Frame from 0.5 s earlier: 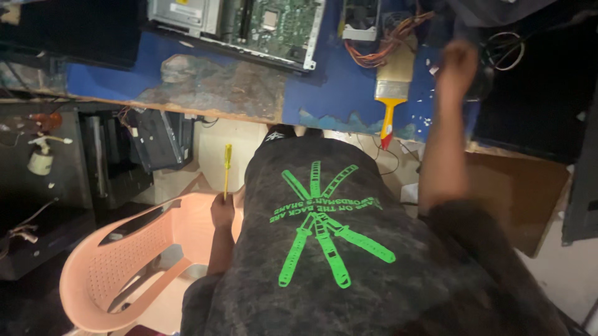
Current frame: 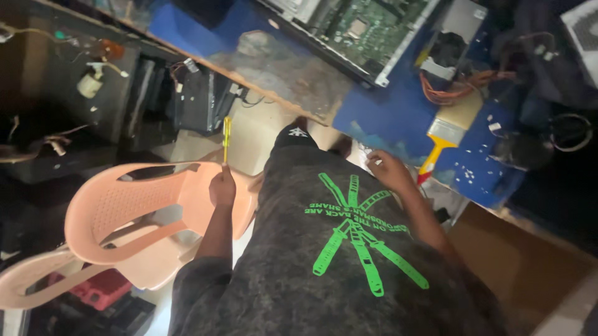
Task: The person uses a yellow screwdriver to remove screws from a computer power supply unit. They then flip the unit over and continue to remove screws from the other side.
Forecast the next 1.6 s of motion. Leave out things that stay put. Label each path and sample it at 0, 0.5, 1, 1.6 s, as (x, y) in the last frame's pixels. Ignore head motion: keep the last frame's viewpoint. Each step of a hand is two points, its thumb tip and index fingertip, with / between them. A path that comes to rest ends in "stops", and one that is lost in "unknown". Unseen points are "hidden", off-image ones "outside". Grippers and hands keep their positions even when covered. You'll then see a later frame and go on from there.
yellow screwdriver: (226, 144) (322, 134) (310, 102) (304, 99)
left hand: (228, 160)/(232, 173) (302, 137)/(288, 129) (244, 70)/(226, 51) (237, 52)/(259, 58)
right hand: (367, 161)/(369, 155) (331, 147)/(337, 123) (336, 124)/(347, 130) (333, 129)/(339, 121)

